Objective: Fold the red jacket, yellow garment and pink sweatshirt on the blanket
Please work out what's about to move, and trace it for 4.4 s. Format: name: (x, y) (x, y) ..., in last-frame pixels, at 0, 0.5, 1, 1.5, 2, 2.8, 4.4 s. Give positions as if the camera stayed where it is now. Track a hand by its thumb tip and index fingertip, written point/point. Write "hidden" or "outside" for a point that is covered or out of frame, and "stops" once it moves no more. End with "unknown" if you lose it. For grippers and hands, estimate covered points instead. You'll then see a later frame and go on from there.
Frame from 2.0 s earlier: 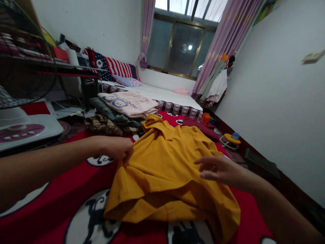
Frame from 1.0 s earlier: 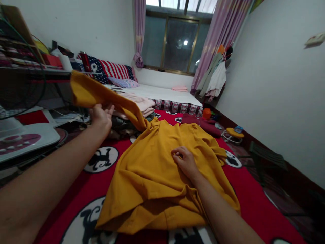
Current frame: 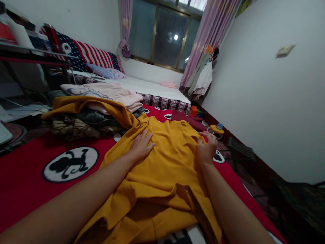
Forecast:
yellow long-sleeved garment: (162, 173) (163, 172) (162, 170) (156, 170) (156, 167) (158, 172) (159, 183)
left hand: (153, 143)/(152, 134) (155, 145)/(157, 138) (155, 146)/(158, 139) (142, 122)/(140, 113) (144, 115)/(145, 114) (149, 150)/(150, 140) unknown
right hand: (200, 139)/(199, 134) (212, 143)/(211, 142) (183, 133)/(194, 126) (186, 134)/(197, 128) (195, 129)/(196, 127) (178, 134)/(181, 129) outside/(216, 230)

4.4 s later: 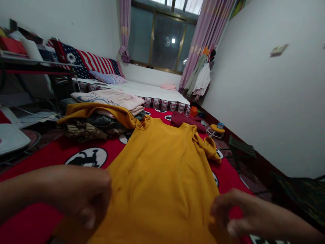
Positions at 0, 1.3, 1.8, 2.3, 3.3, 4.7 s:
yellow long-sleeved garment: (162, 176) (158, 173) (157, 176) (157, 176) (153, 174) (160, 175)
right hand: (225, 226)/(212, 212) (175, 132)/(179, 131) (167, 139)/(169, 135) (168, 140)/(169, 135) (169, 139)/(168, 136) (195, 132)/(194, 132)

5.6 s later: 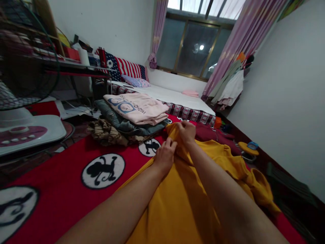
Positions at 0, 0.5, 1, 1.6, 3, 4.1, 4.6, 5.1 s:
yellow long-sleeved garment: (185, 190) (180, 194) (190, 203) (187, 204) (193, 212) (180, 202) (175, 201) (181, 206)
left hand: (169, 151)/(175, 147) (161, 144)/(167, 139) (171, 150)/(173, 146) (179, 146)/(180, 141) (185, 153)/(186, 140) (158, 138)/(154, 134) (155, 141)/(157, 133) (189, 169)/(195, 175)
right hand: (177, 125)/(177, 126) (197, 142)/(198, 137) (223, 171)/(229, 163) (211, 149)/(207, 145) outside/(311, 132) (214, 171)/(210, 162) (188, 167)/(184, 165) (200, 153)/(206, 149)

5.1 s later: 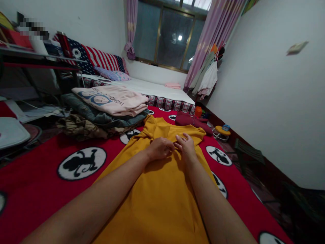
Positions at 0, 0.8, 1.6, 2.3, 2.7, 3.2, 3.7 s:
left hand: (168, 149)/(174, 153) (163, 143)/(164, 133) (158, 136)/(160, 138) (155, 133)/(160, 134) (168, 143)/(166, 133) (166, 142)/(164, 137) (165, 143)/(164, 136)
right hand: (177, 134)/(182, 131) (191, 138)/(191, 135) (186, 135)/(191, 137) (187, 137)/(184, 136) (190, 137)/(191, 130) (179, 141)/(177, 141) (180, 142)/(178, 140)

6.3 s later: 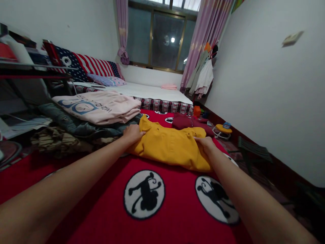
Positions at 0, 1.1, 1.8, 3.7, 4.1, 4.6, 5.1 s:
yellow long-sleeved garment: (172, 144) (171, 157) (167, 155) (175, 188) (166, 194) (160, 186) (161, 184)
right hand: (192, 137)/(195, 137) (224, 183)/(215, 171) (207, 182)/(201, 177) (223, 111)/(227, 109) (196, 177)/(192, 169) (178, 163)/(174, 165) (245, 139)/(254, 133)

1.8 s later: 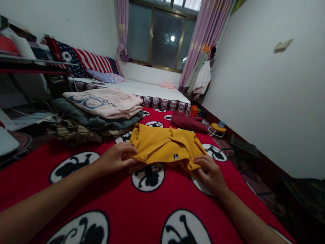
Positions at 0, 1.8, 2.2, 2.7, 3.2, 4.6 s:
yellow long-sleeved garment: (167, 146) (173, 171) (166, 176) (161, 169) stops
left hand: (136, 159)/(138, 156) (147, 93)/(145, 95) (145, 146)/(145, 139) (144, 148)/(147, 137) (144, 148)/(148, 139) (143, 146)/(146, 137)
right hand: (199, 167)/(194, 164) (214, 110)/(217, 109) (190, 163)/(188, 157) (176, 151)/(173, 153) (231, 134)/(238, 129) (189, 140)/(190, 136)

